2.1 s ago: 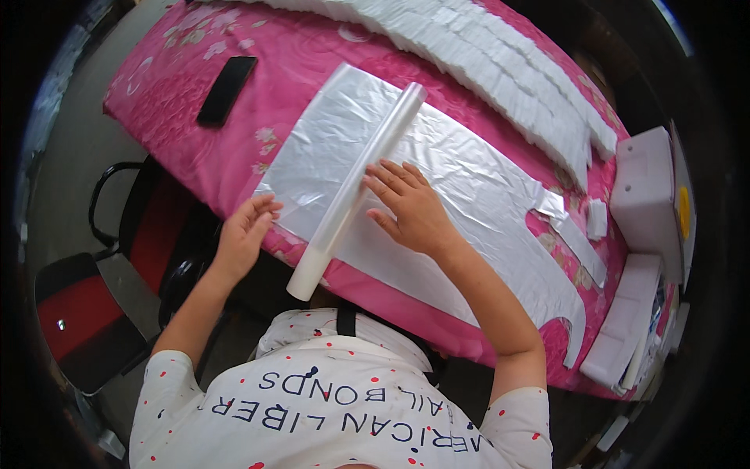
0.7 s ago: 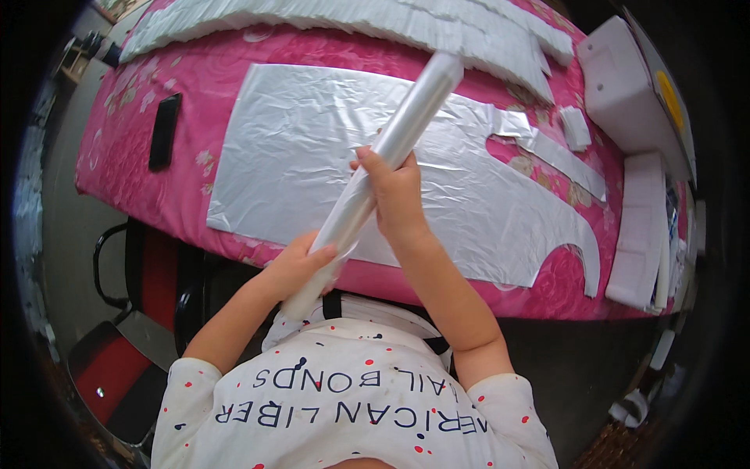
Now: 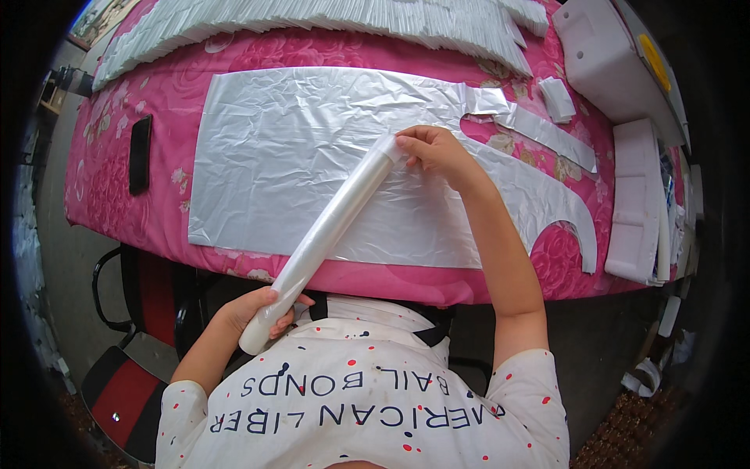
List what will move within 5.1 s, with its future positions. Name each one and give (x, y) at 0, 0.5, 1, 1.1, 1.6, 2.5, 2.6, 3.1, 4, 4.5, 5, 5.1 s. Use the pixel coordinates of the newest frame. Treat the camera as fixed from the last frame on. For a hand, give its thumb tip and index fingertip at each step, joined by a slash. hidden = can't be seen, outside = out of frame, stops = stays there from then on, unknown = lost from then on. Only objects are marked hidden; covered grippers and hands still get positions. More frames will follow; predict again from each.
white plastic tube: (320, 242) (333, 252) (372, 289) (390, 264) (389, 215) (514, 171) (493, 175) (407, 164) (411, 116) stops
translucent white plastic apron: (336, 217) (394, 190) (444, 181) (421, 183) (400, 177) (391, 184) (391, 188) (385, 195) (382, 215) (386, 204) (391, 171) (391, 172)
left hand: (275, 292)/(310, 305) (277, 327)/(301, 315) (284, 318)/(296, 288) (300, 280)/(314, 249) (356, 297)/(376, 249) (366, 306)/(390, 257) (370, 299)/(392, 250) (375, 298)/(399, 263) (348, 292)/(373, 271) (362, 234)/(372, 195) (390, 242)/(388, 189) (391, 242)/(387, 189)
right hand: (400, 141)/(394, 144) (462, 123)/(461, 127) (522, 130)/(519, 131) (496, 123)/(493, 124) (448, 107)/(447, 110) (509, 181)/(519, 157) (491, 196)/(500, 168) (416, 175)/(405, 147) (396, 248)/(379, 228) (400, 222)/(397, 215) (396, 192)/(402, 206) (395, 193)/(403, 205)

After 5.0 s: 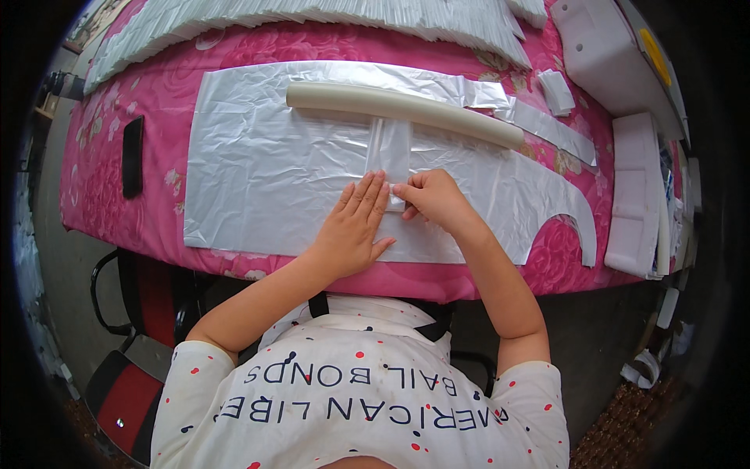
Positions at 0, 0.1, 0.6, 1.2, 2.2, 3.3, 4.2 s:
translucent white plastic apron: (388, 166) (388, 167) (388, 163) (383, 218) (387, 185) (317, 288) (551, 89)
left hand: (389, 238)/(385, 185) (389, 238)/(384, 184) (376, 218)/(383, 175) (357, 249)/(381, 227) (397, 218)/(392, 163) (314, 295)/(330, 266) (336, 258)/(345, 220)
right hand: (393, 187)/(400, 202) (392, 189)/(401, 201) (397, 200)/(391, 168) (403, 230)/(391, 220) (399, 192)/(402, 205) (366, 286)/(358, 250) (563, 106)/(561, 92)

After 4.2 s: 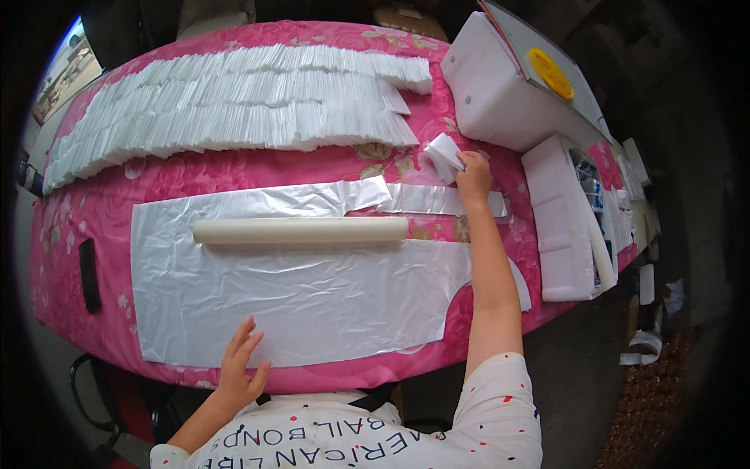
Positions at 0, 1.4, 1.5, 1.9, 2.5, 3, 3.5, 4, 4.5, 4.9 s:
white plastic tube: (300, 231) (340, 298) (340, 298) (344, 301) (337, 311) (337, 305) stops
translucent white plastic apron: (305, 276) (305, 276) (305, 276) (353, 274) (288, 283) (280, 275) (277, 267) (283, 263) (286, 264) (265, 248)
left hand: (264, 366)/(262, 335) (365, 354)/(354, 303) (365, 354)/(355, 303) (363, 354)/(359, 306) (225, 305)/(230, 303) (233, 309)/(242, 289) (323, 314)/(320, 277) unknown
right hand: (464, 166)/(460, 153) (497, 277)/(504, 261) (506, 275)/(512, 262) (481, 287)/(485, 284) (336, 383)/(342, 365) (342, 389)/(363, 380) (343, 368)/(362, 363) (364, 184)/(355, 181) (524, 154)/(513, 138) (185, 247)/(190, 230)

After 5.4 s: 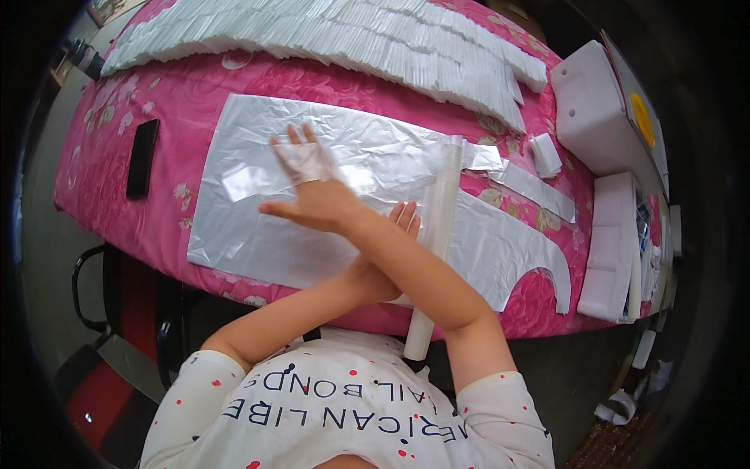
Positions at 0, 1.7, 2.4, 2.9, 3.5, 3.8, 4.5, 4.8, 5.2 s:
white plastic tube: (438, 244) (375, 229) (254, 194) (255, 195) (335, 197) (350, 192) (311, 180) (333, 194) (345, 211)
translucent white plastic apron: (346, 176) (326, 186) (267, 184) (275, 167) (350, 167) (366, 165) (323, 152) (347, 164) (363, 176)
left hand: (414, 268)/(415, 220) (290, 171)/(309, 160) (250, 287)/(218, 252) (246, 303)/(263, 274) (307, 331)/(322, 308) (315, 277)/(318, 275) (318, 275)/(311, 265) (311, 300)/(330, 284) (265, 291)/(326, 322)
right hand: (265, 203)/(277, 136) (325, 291)/(319, 237) (244, 208)/(230, 171) (238, 168)/(260, 136) (333, 145)/(342, 119) (348, 140)/(361, 130) (323, 237)/(332, 235) (329, 259)/(320, 238) (305, 310)/(293, 277)

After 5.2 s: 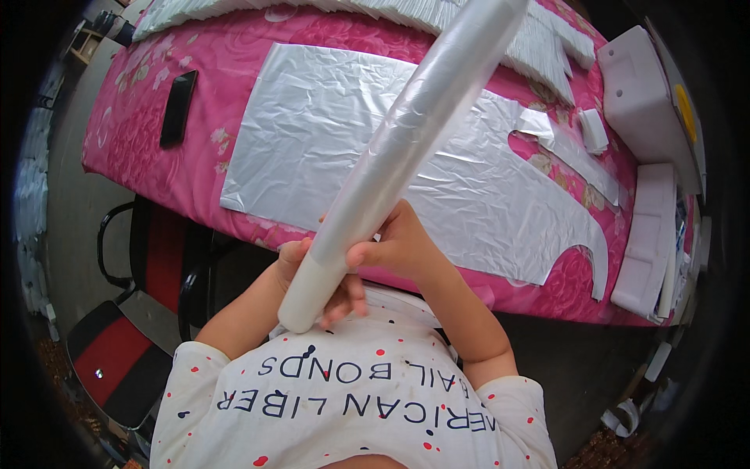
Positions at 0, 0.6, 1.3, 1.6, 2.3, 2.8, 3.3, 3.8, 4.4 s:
white plastic tube: (396, 152) (376, 204) (353, 232) (356, 230) (336, 269) (400, 223) (414, 206) (441, 194) (436, 225)
translucent white plastic apron: (412, 127) (396, 179) (374, 208) (378, 205) (483, 181) (429, 189) (438, 174) (426, 174) (423, 192)
left hand: (302, 234)/(366, 272) (345, 257)/(344, 252) (328, 279)/(328, 276) (328, 280)/(329, 276) (291, 311)/(298, 295) (375, 238)/(393, 206) (389, 298)/(415, 250) (397, 301)/(419, 252) (390, 281)/(421, 255)
right hand: (346, 254)/(334, 221) (374, 265)/(375, 245) (442, 137)/(442, 141) (444, 134)/(444, 145) (548, 132)/(544, 136) (490, 121)/(486, 125) (492, 106)/(491, 107) (448, 206)/(456, 180) (442, 237)/(445, 207)

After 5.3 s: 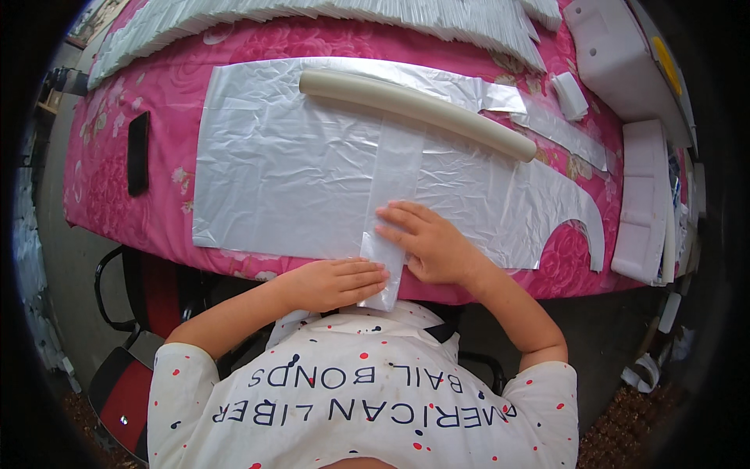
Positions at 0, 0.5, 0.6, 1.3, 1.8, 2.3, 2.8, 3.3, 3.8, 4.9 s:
translucent white plastic apron: (391, 205) (390, 214) (392, 207) (400, 165) (401, 168) (399, 187) (390, 218) (389, 192) (396, 190) (344, 281)
left hand: (356, 298)/(383, 283) (370, 272)/(386, 211) (375, 249)/(378, 189) (397, 239)/(393, 188) (385, 217)/(394, 187) (383, 238)/(386, 223) (364, 246)/(378, 216) (368, 203)/(353, 152) (418, 233)/(397, 162) (338, 290)/(353, 255)
right hand: (411, 245)/(384, 223) (406, 236)/(397, 219) (409, 225)/(403, 212) (408, 197)/(415, 195) (423, 190)/(403, 166) (421, 207)/(404, 192) (409, 233)/(402, 223) (401, 197)/(412, 214) (399, 194)/(411, 212) (370, 272)/(363, 263)

